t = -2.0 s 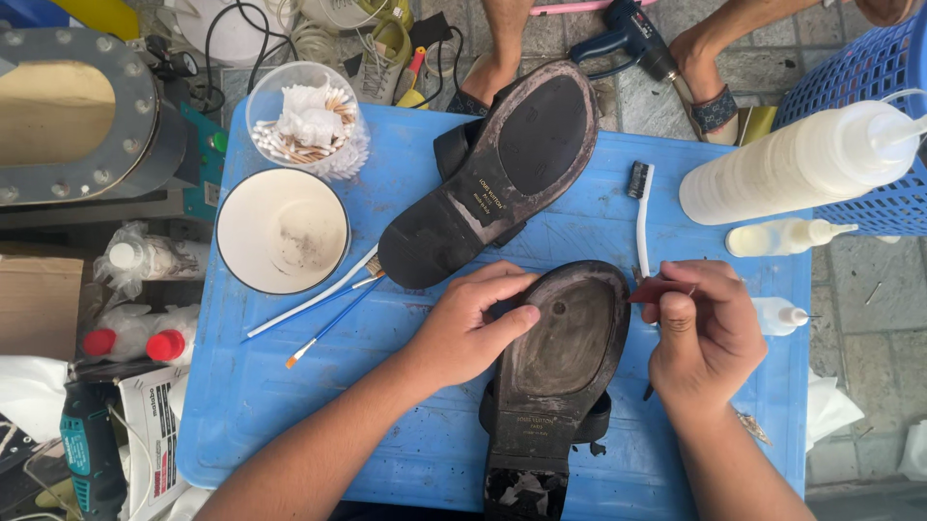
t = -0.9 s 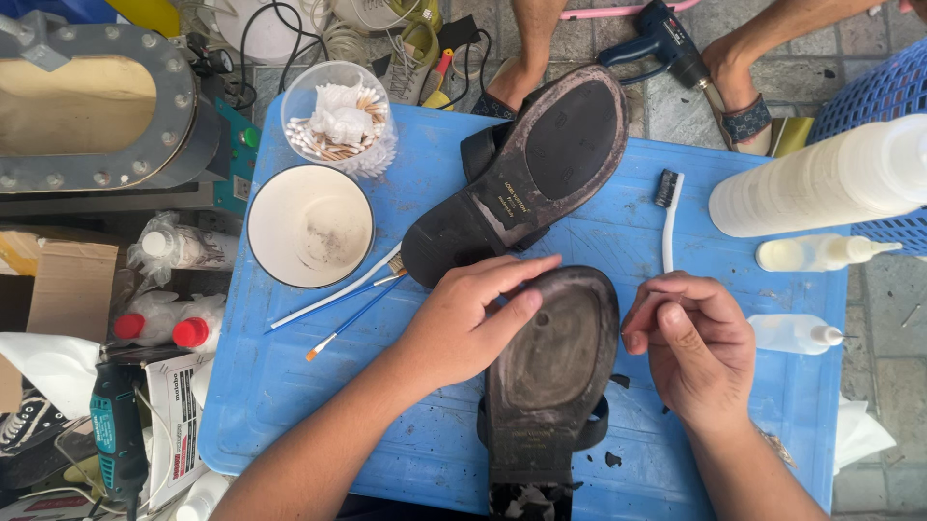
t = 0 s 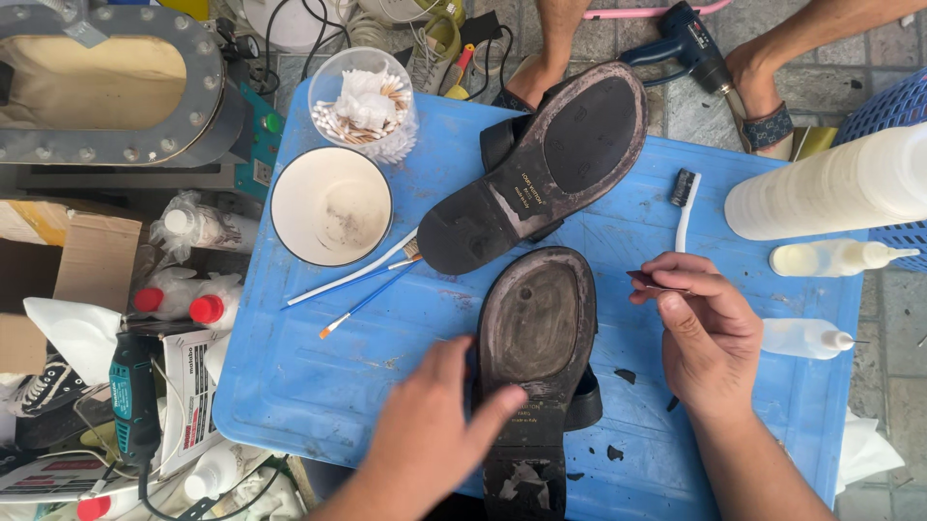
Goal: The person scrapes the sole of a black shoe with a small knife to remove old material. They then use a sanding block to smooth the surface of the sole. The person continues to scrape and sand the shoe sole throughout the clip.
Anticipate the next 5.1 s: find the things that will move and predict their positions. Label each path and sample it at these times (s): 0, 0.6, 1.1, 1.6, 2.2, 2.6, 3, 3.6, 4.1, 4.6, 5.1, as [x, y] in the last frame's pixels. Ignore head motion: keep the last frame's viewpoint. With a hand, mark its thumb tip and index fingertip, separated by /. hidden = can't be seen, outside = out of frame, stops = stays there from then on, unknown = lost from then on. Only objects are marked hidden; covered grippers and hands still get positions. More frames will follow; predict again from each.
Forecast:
black sandal with worn, bare sole: [530, 382] [559, 346] [576, 343] [578, 339] [578, 339] [578, 341] [579, 342] [580, 337] [565, 342] [569, 353] [562, 356]
small dark red sandpaper piece: [647, 281] hidden hidden hidden hidden hidden hidden [681, 248] [659, 299] stops
small thin scraping knife: [741, 387] [741, 387] [741, 387] [741, 387] [741, 387] [741, 387] [741, 387] [732, 366] [725, 348] [745, 349] [721, 393]
left hand: [521, 386]/[463, 333] [562, 367]/[542, 278] [552, 405]/[551, 279] [556, 402]/[550, 276] [556, 401]/[551, 276] [557, 402]/[551, 278] [557, 402]/[551, 278] [538, 388]/[566, 288] [529, 393]/[566, 290] [535, 402]/[560, 294] [532, 404]/[562, 304]
right hand: [666, 300]/[663, 280] [623, 301]/[624, 276] [599, 319]/[597, 292] [607, 323]/[588, 296] [625, 311]/[605, 285] [616, 323]/[593, 295] [627, 309]/[608, 286] [683, 256]/[703, 222] [743, 355]/[750, 336] [713, 347]/[716, 315] [617, 375]/[631, 357]

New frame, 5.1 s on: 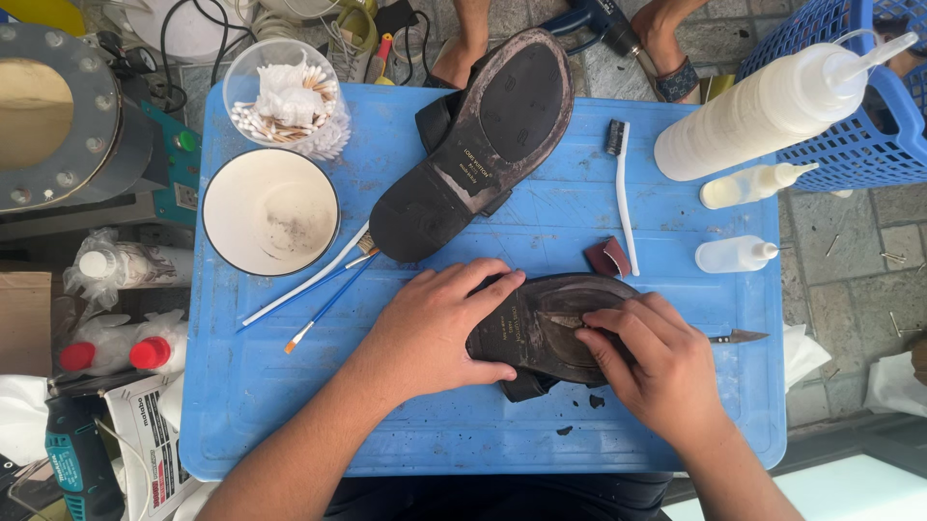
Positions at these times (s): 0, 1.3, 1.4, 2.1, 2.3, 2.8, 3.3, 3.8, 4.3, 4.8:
small thin scraping knife: [678, 333] [659, 310] stops
right hand: [583, 336]/[593, 317] [567, 327]/[591, 319] [565, 321]/[589, 314] [569, 327]/[592, 321] [569, 324]/[590, 318] [570, 320]/[594, 317] [567, 319]/[592, 317] [565, 319]/[590, 315] [561, 318]/[591, 317] [566, 323]/[592, 320]

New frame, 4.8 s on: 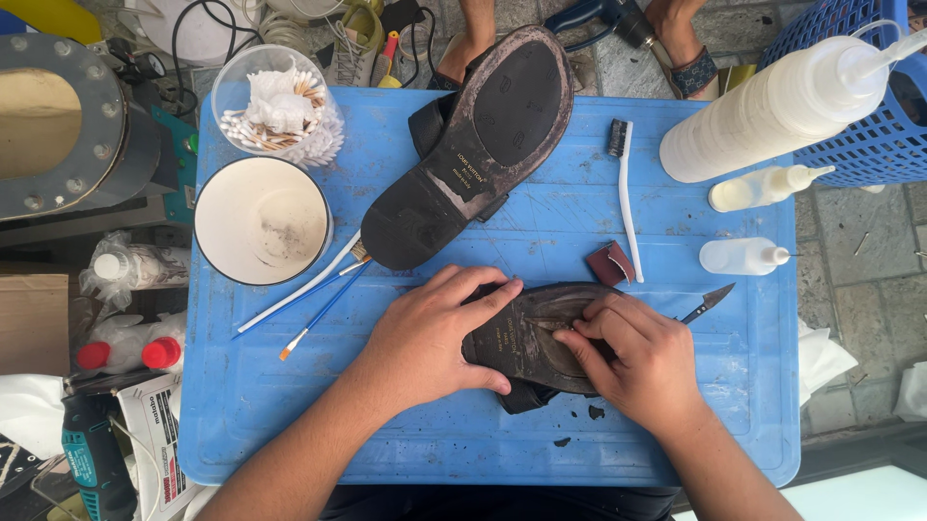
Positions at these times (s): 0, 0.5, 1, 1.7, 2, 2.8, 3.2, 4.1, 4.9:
right hand: [564, 332]/[591, 328] [567, 334]/[593, 331] [574, 332]/[577, 307] [567, 314]/[574, 304] [561, 332]/[565, 320] [560, 315]/[573, 316] [558, 323]/[571, 327] [562, 346]/[575, 337] [567, 326]/[569, 318]

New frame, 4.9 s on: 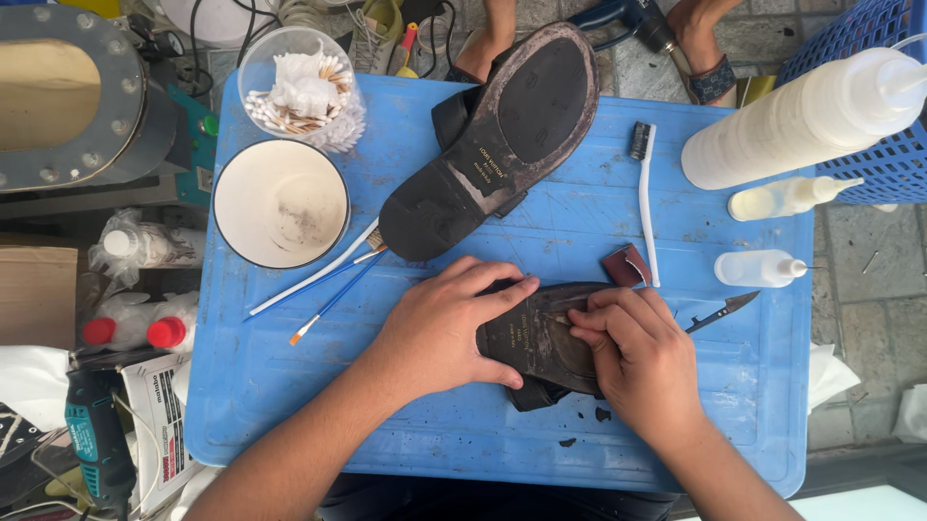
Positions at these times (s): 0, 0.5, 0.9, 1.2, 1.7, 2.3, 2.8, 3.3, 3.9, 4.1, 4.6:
black sandal with worn, bare sole: [539, 336] [540, 334] [543, 335] [535, 335] [546, 335] [537, 337] [515, 354] [523, 343] stops
small thin scraping knife: [669, 330] [668, 329] [670, 331] [702, 334] [703, 329] [705, 323] [840, 336] [783, 257] [771, 241] [770, 245] [693, 295]
small clear needle-tip bottle: [758, 269] [758, 269] [758, 269] [758, 269] [758, 269] [758, 269] [758, 269] [722, 223] [715, 212] stops
left hand: [515, 392]/[535, 285] [516, 390]/[537, 284] [518, 394]/[535, 285] [543, 332]/[540, 269] [599, 317]/[594, 304] [579, 307]/[577, 256] [559, 352]/[510, 268] [513, 266]/[517, 241] [526, 292]/[524, 245] [506, 283]/[520, 250] [516, 275]/[523, 244]
right hand: [579, 325]/[582, 317] [579, 317]/[584, 313] [582, 314]/[587, 309] [620, 325]/[629, 317] [648, 324]/[661, 313] [662, 322]/[666, 291] [741, 304]/[813, 316] [709, 240]/[757, 212] [707, 236]/[764, 224] [701, 247]/[764, 232] [580, 328]/[583, 299]

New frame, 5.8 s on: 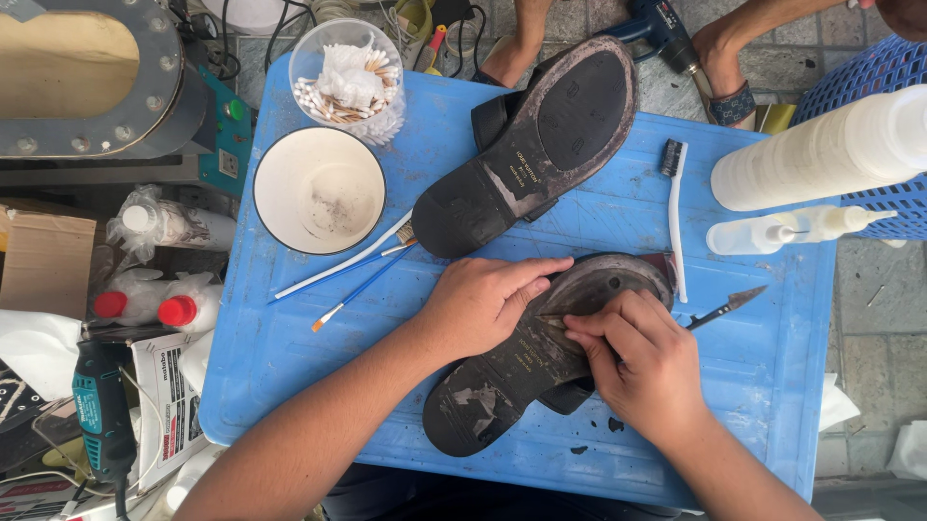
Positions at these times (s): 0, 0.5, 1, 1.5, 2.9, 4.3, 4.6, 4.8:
small thin scraping knife: [675, 324] [666, 322] [662, 325] stops

